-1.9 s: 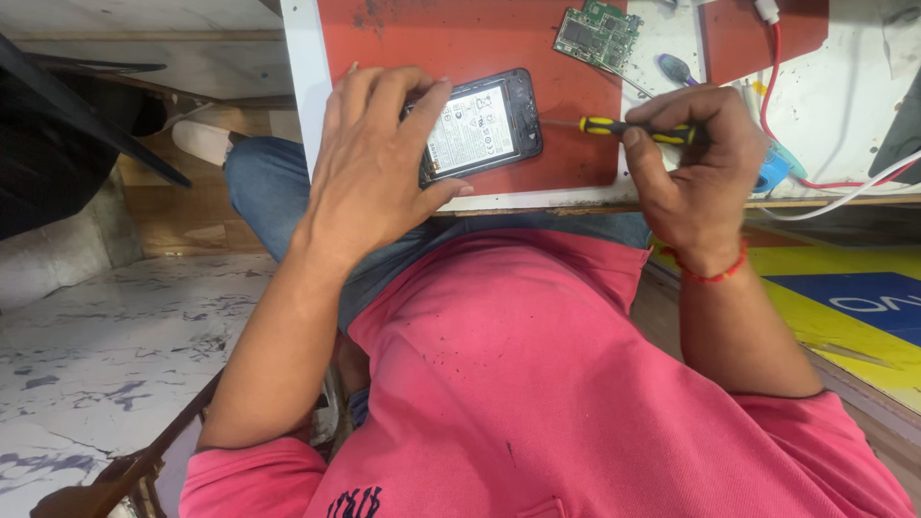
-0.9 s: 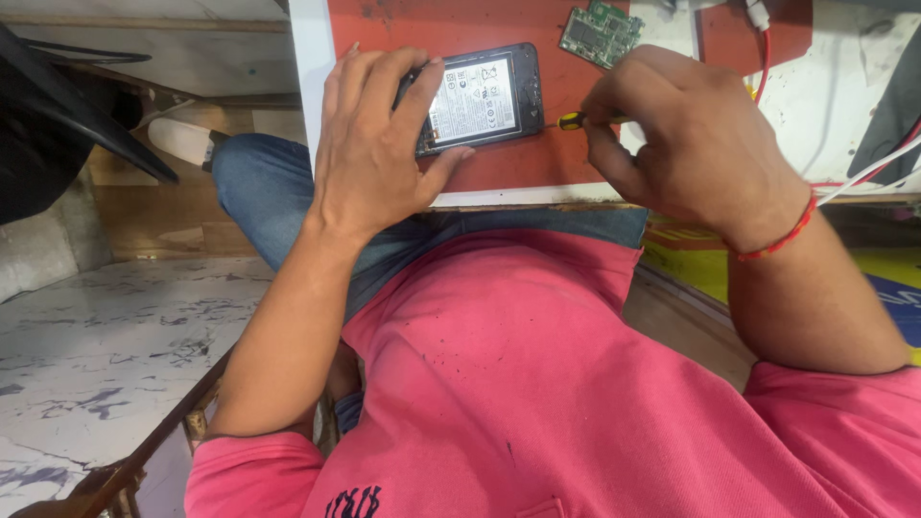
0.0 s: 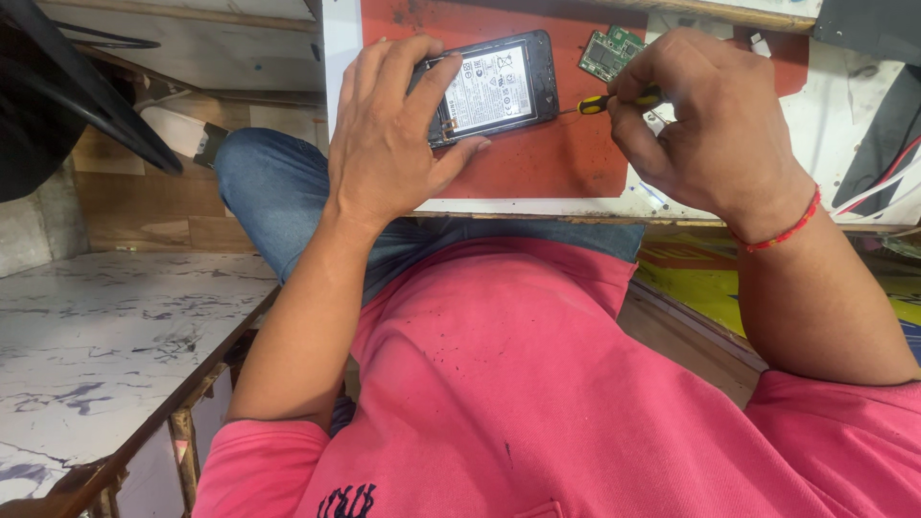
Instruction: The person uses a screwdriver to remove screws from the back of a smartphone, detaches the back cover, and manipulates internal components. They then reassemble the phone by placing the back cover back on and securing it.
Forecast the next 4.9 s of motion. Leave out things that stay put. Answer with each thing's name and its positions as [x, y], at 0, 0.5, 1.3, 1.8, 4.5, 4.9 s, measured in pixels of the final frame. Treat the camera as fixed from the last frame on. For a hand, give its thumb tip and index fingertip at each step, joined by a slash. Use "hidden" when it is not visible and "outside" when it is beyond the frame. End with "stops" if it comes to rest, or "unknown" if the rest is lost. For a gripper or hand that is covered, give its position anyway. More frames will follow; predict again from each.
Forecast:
yellow and black screwdriver: [616, 102] [590, 107] [596, 93] [600, 85] [660, 154] [623, 92]
left hand: [481, 150]/[453, 65] [478, 148]/[455, 65] [480, 151]/[451, 67] [481, 149]/[453, 67] [536, 5]/[512, 21] [467, 147]/[420, 74]
right hand: [624, 101]/[640, 96] [594, 121]/[609, 108] [605, 119]/[596, 105] [593, 113]/[612, 55] [661, 161]/[685, 157] [622, 91]/[651, 90]

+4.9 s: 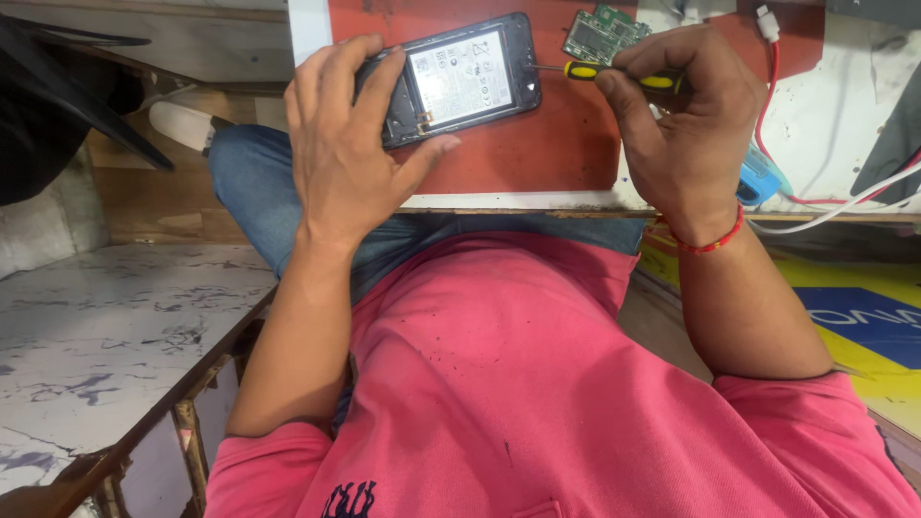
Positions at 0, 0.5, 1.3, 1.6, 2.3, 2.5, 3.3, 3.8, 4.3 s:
yellow and black screwdriver: [612, 75] [605, 72] [614, 153] [602, 151] [604, 153] [603, 151] [610, 94] [602, 71] [596, 69]
left hand: [450, 137]/[397, 60] [459, 146]/[407, 61] [488, 62]/[488, 65] [488, 65]/[484, 73] [497, 65]/[490, 51] [503, 74]/[495, 55] [308, 18]/[316, 36] [368, 21]/[338, 47] [373, 28]/[347, 47]
right hand: [611, 74]/[642, 71] [605, 68]/[631, 77] [618, 155]/[657, 168] [604, 154]/[642, 169] [602, 151]/[642, 168] [602, 152]/[642, 169] [611, 89]/[655, 107] [608, 69]/[641, 85] [601, 64]/[632, 78]

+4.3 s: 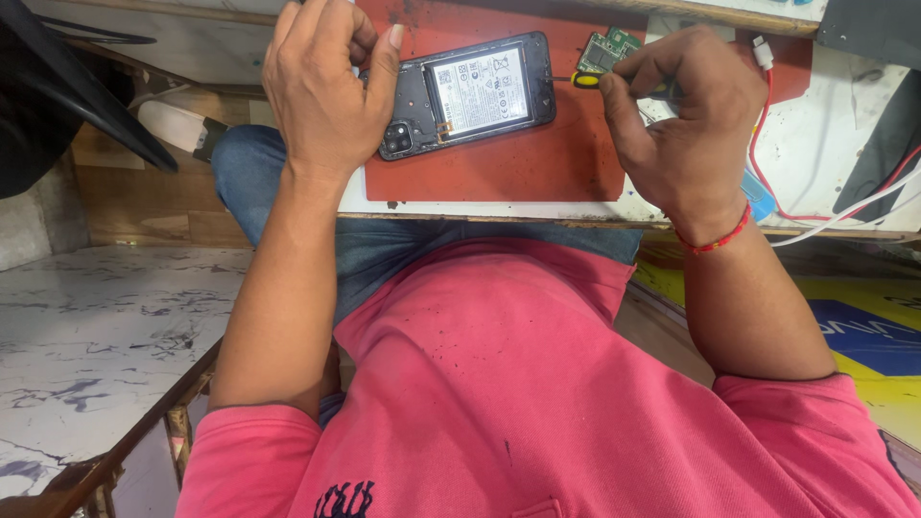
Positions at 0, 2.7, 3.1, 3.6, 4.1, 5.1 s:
yellow and black screwdriver: [612, 82] [576, 30] [584, 19] [578, 16] [566, 29] [634, 162]
left hand: [392, 31]/[365, 49] [420, 152]/[369, 64] [419, 153]/[368, 66] [429, 155]/[367, 69] [507, 75]/[511, 55] [576, 56]/[567, 38]
right hand: [616, 77]/[648, 92] [559, 39]/[564, 25] [582, 34]/[579, 25] [557, 33]/[558, 9] [581, 45]/[571, 27] [637, 173]/[658, 189]

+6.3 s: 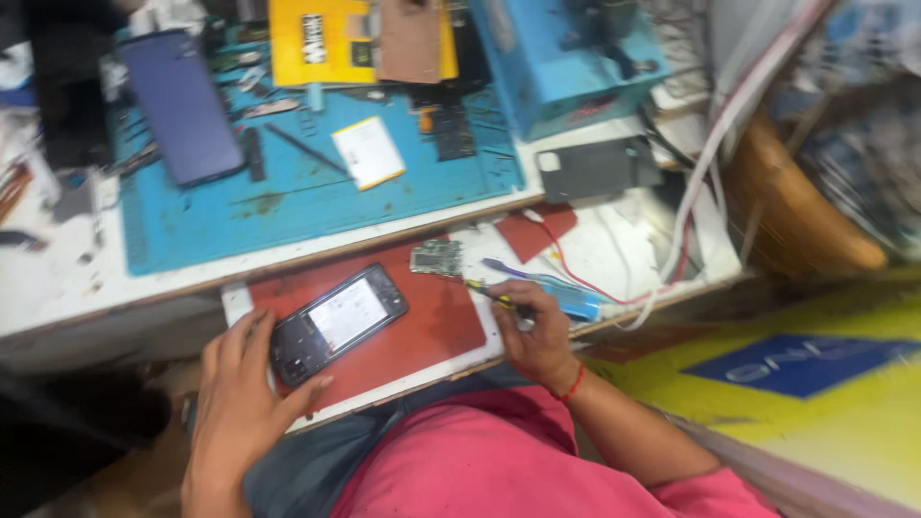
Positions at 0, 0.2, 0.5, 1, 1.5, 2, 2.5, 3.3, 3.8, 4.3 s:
black smartphone with exposed battery: [337, 322] [338, 321] [367, 316] [353, 310] [362, 302] [371, 298] stops
yellow and black screwdriver: [498, 298] [509, 299] [458, 301] [372, 305] [396, 306] [351, 291] [329, 295] [291, 305] [317, 299] [311, 307]
left hand: [329, 371]/[273, 307] [331, 375]/[282, 319] [368, 369]/[313, 305] [349, 359]/[309, 318] [351, 348]/[325, 331] [343, 353]/[308, 329] [348, 355]/[326, 332] stops
right hand: [498, 305]/[520, 294] [503, 307]/[534, 290] [460, 294]/[494, 276] [373, 301]/[387, 282] [400, 301]/[422, 287] [357, 288]/[370, 272] [334, 295]/[339, 282] [297, 304]/[273, 293] [319, 305]/[319, 296] [334, 299]/[315, 307]

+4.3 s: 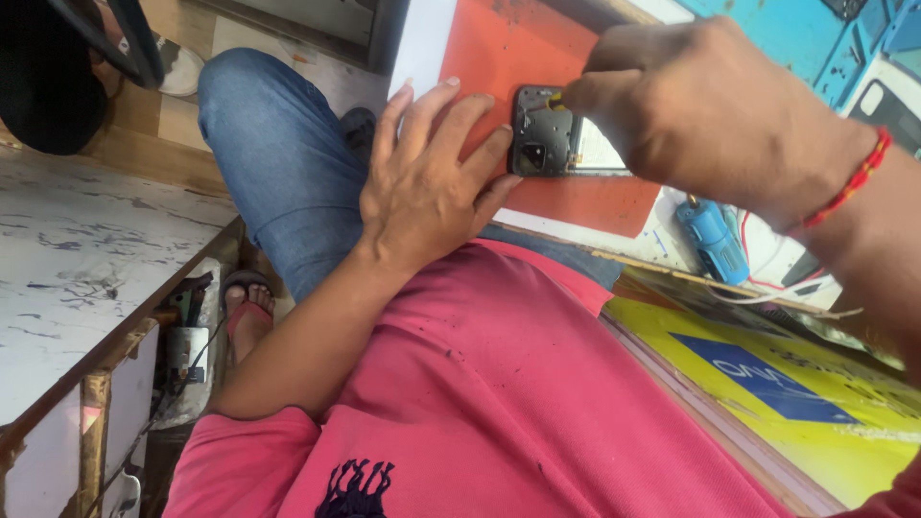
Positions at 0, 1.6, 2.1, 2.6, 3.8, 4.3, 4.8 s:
yellow and black screwdriver: [567, 99] hidden hidden [556, 86] [549, 87] [651, 235] [642, 227]
left hand: [514, 180]/[506, 134] [532, 99]/[536, 89] unknown
right hand: [614, 115]/[572, 103] [555, 154]/[538, 122] unknown

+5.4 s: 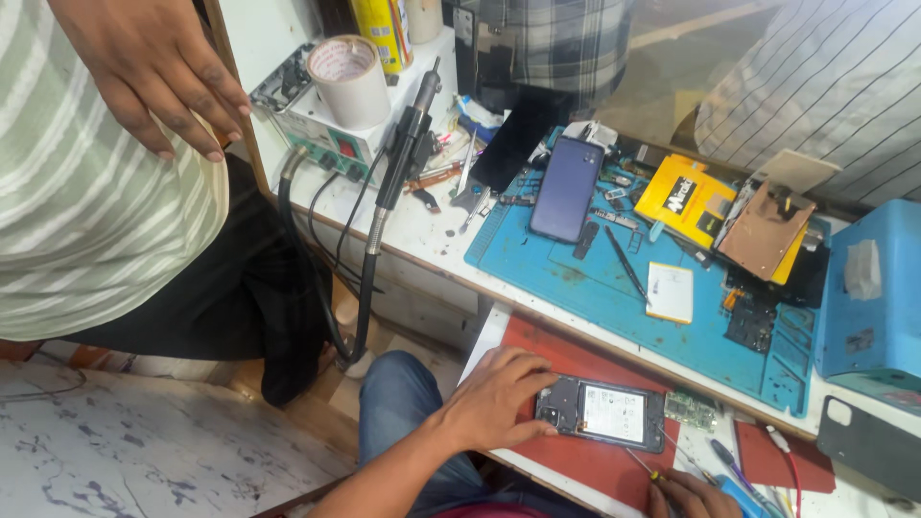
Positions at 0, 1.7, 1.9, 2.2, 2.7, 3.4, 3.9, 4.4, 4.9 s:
black smartphone with exposed battery: [600, 413] [583, 404] stops
yellow and black screwdriver: [665, 483] [659, 486] [649, 489] [652, 499] stops
teal screwdriver: hidden hidden [565, 377] [573, 377] [585, 378] [571, 373] [562, 370] stops
left hand: [548, 434]/[551, 377] [529, 156]/[512, 133] [572, 392]/[564, 336] [548, 436]/[541, 409] [509, 402]/[508, 381] [518, 409]/[518, 392] [520, 412]/[520, 395] stops
right hand: [655, 482]/[666, 481] [649, 477]/[662, 476] [619, 487]/[667, 463] [542, 459]/[567, 410] [574, 381]/[624, 373] [558, 376]/[595, 375] [545, 373]/[560, 363] [551, 379]/[555, 366] [550, 374]/[554, 358]

